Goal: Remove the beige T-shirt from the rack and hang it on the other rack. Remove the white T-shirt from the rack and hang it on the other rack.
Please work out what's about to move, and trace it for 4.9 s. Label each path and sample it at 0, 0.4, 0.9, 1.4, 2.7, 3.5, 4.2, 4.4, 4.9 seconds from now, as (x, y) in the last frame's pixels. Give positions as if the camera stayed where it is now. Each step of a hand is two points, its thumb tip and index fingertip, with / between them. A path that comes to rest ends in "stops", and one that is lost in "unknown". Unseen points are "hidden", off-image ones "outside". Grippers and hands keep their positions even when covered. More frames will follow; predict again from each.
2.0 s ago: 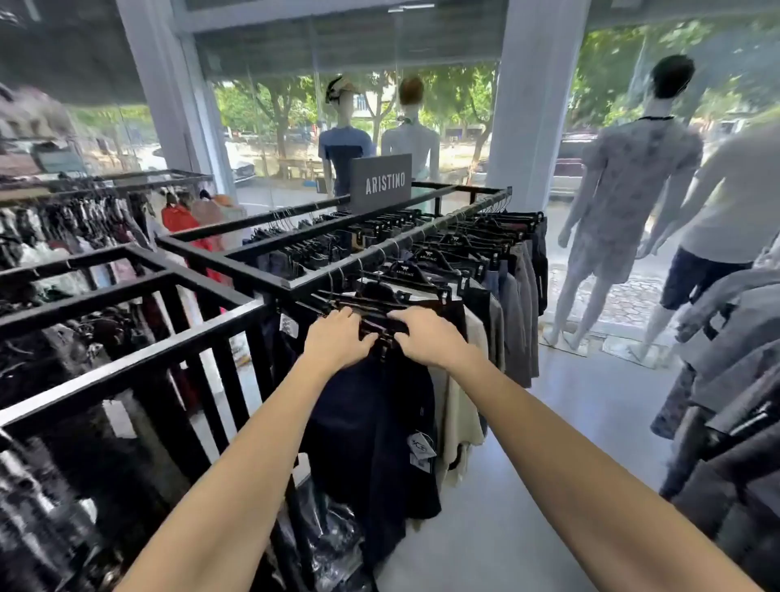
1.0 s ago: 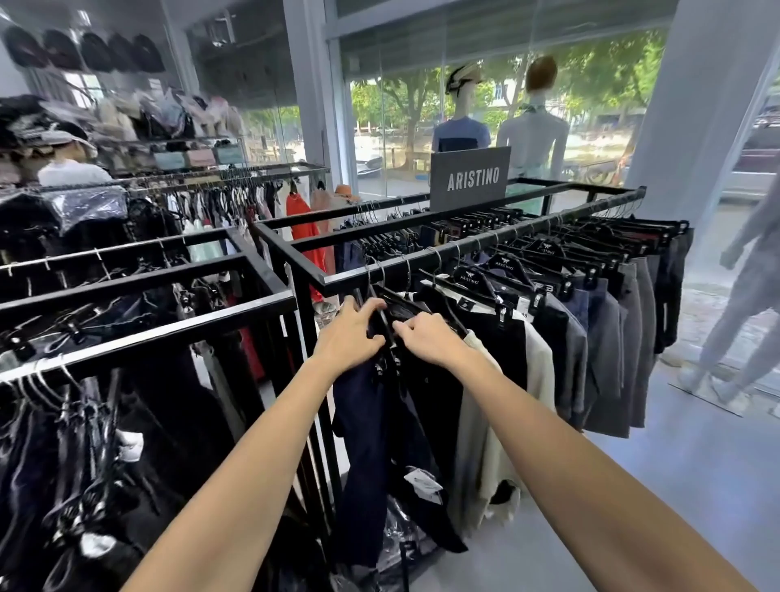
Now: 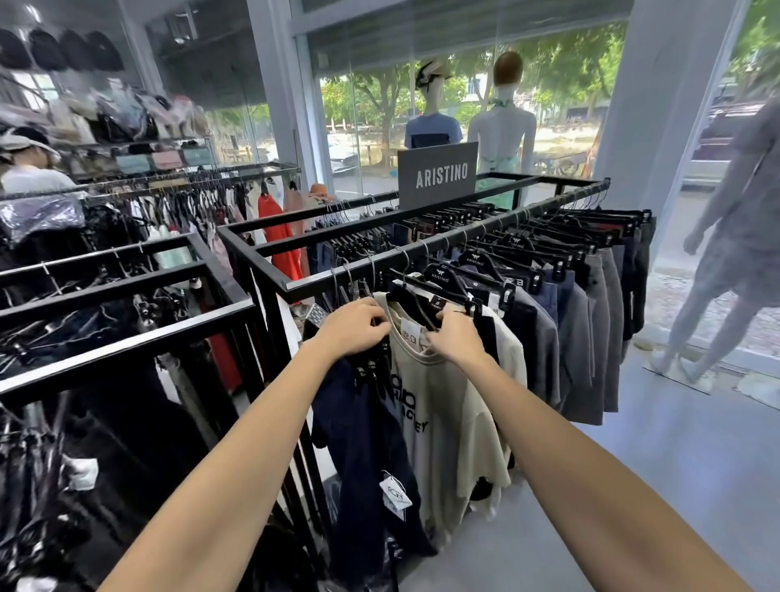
beige T-shirt with black lettering: (445, 421) (451, 423) (516, 423) (721, 492) (755, 360) outside outside outside hidden
bunch of navy shorts: (363, 458) (401, 358) stops
left hand: (388, 323)/(389, 327) (407, 307)/(405, 317) (527, 287)/(521, 300) outside outside outside outside outside (568, 262)/(561, 251)
right hand: (428, 331)/(437, 324) (452, 340)/(449, 341) (558, 311)/(554, 322) outside outside outside outside outside (590, 274)/(594, 257)

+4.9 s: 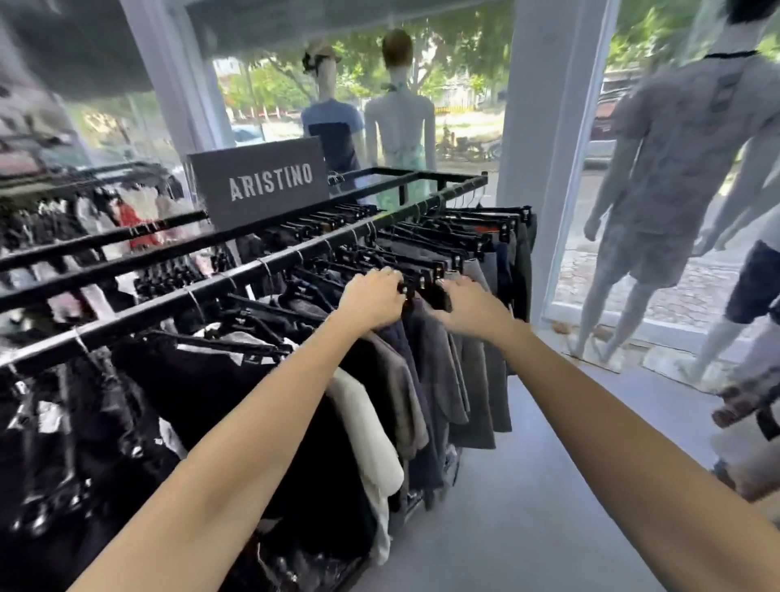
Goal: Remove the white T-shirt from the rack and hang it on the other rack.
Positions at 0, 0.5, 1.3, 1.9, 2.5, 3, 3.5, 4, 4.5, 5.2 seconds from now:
white T-shirt: (368, 433) (368, 433) (343, 454) (317, 475) (290, 471) (281, 467) (278, 467) (295, 472) (313, 460) (409, 455)
left hand: (401, 295)/(398, 278) (345, 324)/(334, 333) (300, 367)/(292, 340) (279, 370)/(253, 358) (226, 388)/(210, 347) (160, 405)/(158, 409) (183, 409)/(191, 385) (277, 351)/(273, 364) (275, 346)/(279, 353) (387, 334)/(385, 337)
right hand: (425, 310)/(438, 283) (370, 330)/(379, 320) (356, 345)/(318, 341) (286, 386)/(297, 352) (285, 396)/(301, 369) (287, 397)/(296, 377) (287, 400)/(287, 374) (304, 403)/(296, 374) (322, 370)/(302, 352) (396, 363)/(408, 355)

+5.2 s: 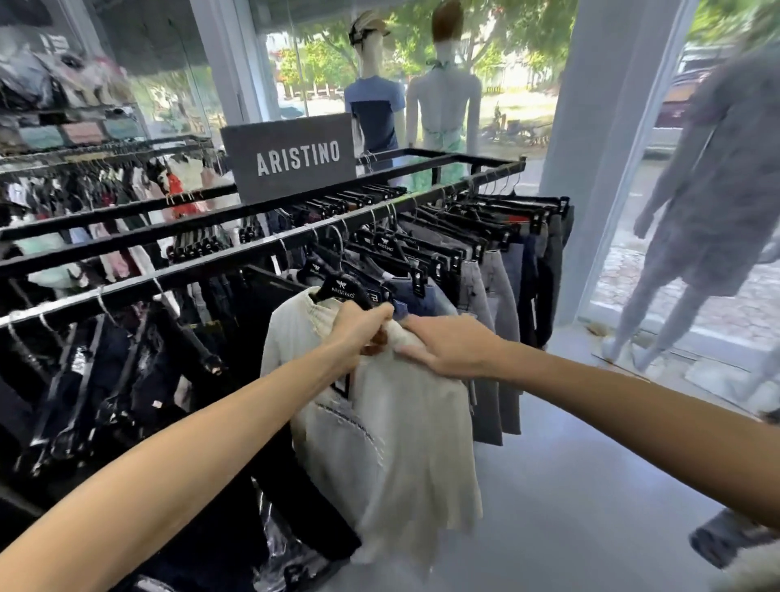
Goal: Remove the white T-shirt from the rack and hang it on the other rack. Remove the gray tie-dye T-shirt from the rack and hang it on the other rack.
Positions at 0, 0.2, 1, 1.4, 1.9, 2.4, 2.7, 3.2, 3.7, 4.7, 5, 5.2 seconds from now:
white T-shirt: (390, 439) (444, 444) (626, 447) (602, 382) (640, 320) (729, 315) outside outside outside hidden hidden hidden
left hand: (392, 318)/(390, 321) (443, 318)/(443, 323) (649, 296)/(652, 295) (664, 257)/(659, 263) (726, 228)/(712, 228) outside outside outside outside (498, 256)/(476, 238) (475, 266)/(463, 239) (470, 269)/(451, 239)
right hand: (395, 348)/(411, 341) (457, 339)/(471, 345) (661, 294)/(661, 304) (669, 266)/(669, 268) (731, 255)/(742, 240) outside outside outside outside (512, 258)/(496, 231) (486, 267)/(465, 250) (482, 266)/(464, 242)

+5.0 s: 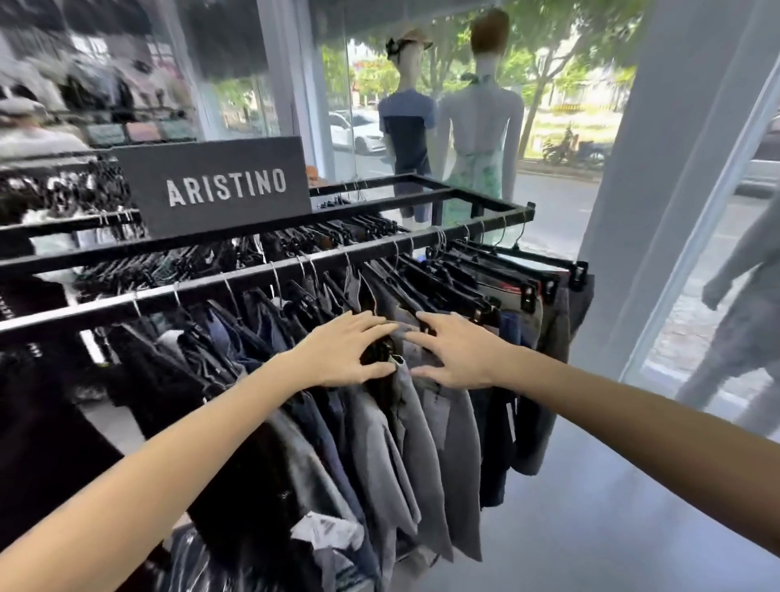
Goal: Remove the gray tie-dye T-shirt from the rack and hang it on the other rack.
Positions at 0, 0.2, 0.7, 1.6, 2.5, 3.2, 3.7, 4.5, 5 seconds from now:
gray tie-dye T-shirt: (311, 476) (311, 476) (311, 476) (311, 476) (311, 476) (211, 521) (186, 517) (238, 522) (431, 468)
black shorts with white tag: (244, 507) (244, 507) (244, 507) (244, 507) (184, 538) (150, 537) outside outside hidden
left hand: (395, 365)/(397, 318) (386, 369)/(380, 315) (359, 369)/(335, 319) (288, 406)/(271, 345) (217, 382)/(193, 362) (127, 402)/(123, 409) outside (218, 340)/(194, 330) (466, 291)/(423, 274)
right hand: (406, 371)/(402, 331) (403, 367)/(398, 322) (378, 367)/(378, 338) (314, 386)/(282, 355) (244, 394)/(271, 363) (189, 403)/(237, 387) (178, 412)/(209, 421) (274, 356)/(305, 369) (497, 295)/(489, 318)

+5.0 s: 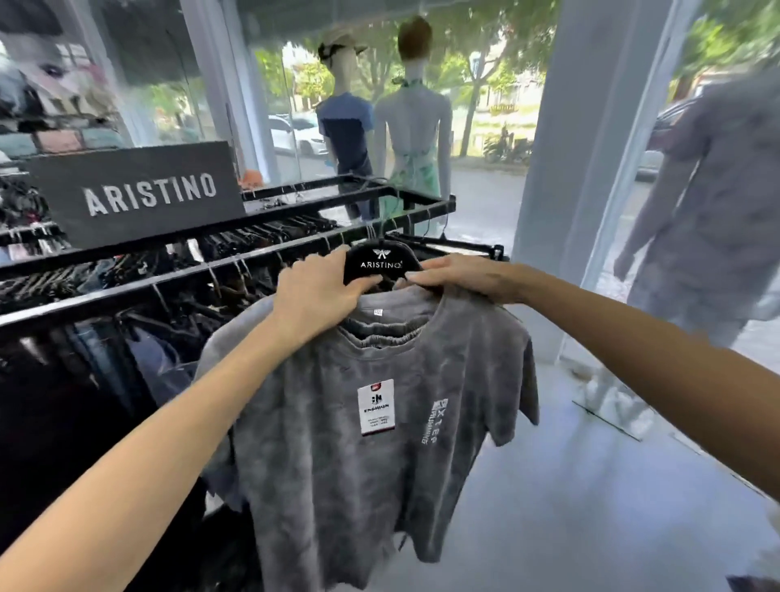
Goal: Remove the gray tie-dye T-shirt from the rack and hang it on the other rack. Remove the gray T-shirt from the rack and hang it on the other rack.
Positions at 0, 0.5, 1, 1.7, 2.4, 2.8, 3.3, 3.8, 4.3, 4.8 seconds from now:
gray tie-dye T-shirt: (360, 427) (591, 417) (649, 369) outside outside outside outside hidden hidden hidden
left hand: (382, 273)/(346, 261) (600, 261)/(569, 247) (728, 279)/(700, 305) outside outside outside (744, 330)/(736, 299) (503, 300)/(488, 280) (443, 267)/(437, 254) (318, 304)/(334, 290)
right hand: (406, 273)/(405, 295) (609, 249)/(598, 277) (702, 263)/(702, 260) outside outside outside (760, 332)/(761, 301) (563, 308)/(555, 283) (470, 284)/(461, 255) (378, 290)/(389, 292)

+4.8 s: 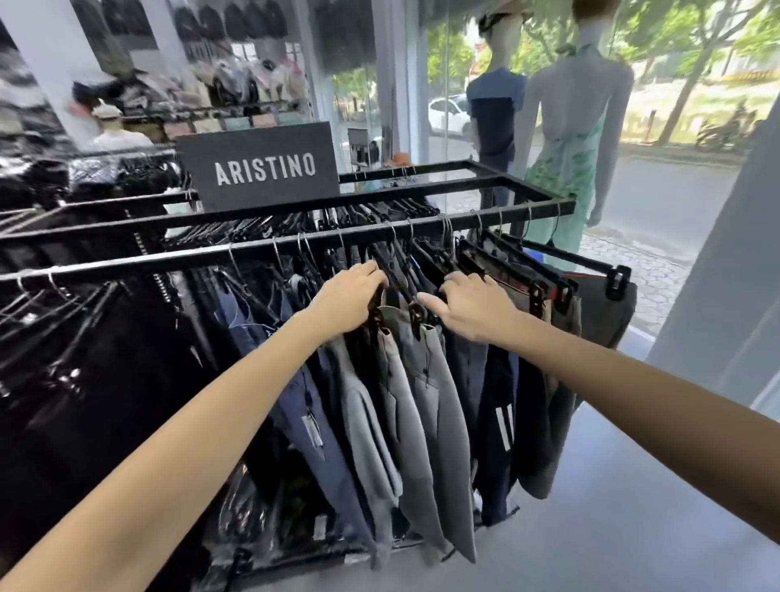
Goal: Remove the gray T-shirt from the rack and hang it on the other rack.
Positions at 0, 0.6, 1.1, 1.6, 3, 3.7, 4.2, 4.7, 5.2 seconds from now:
plain gray T-shirt: (366, 439) (366, 439) (366, 439) (366, 439) (330, 417) (342, 417) (365, 425) (444, 411) (659, 477)
blue shorts: (311, 427) (285, 426) (235, 433) (173, 446) (181, 457) (181, 457) (181, 457) hidden hidden
dark blue shorts: hidden (311, 387) (289, 395) (270, 390) (212, 417) (212, 417) (212, 417) hidden hidden
left hand: (360, 297)/(382, 286) (275, 307)/(268, 293) (222, 327)/(227, 317) (127, 338)/(140, 329) (233, 294)/(232, 291) (262, 310)/(256, 286) (291, 277)/(281, 277) (456, 256)/(447, 253) (747, 285)/(714, 259)
right hand: (422, 295)/(446, 298) (291, 331)/(315, 305) (302, 335)/(318, 327) (272, 320)/(275, 320) (297, 317)/(304, 309) (319, 311)/(322, 305) (350, 280)/(349, 280) (530, 285)/(529, 271) outside

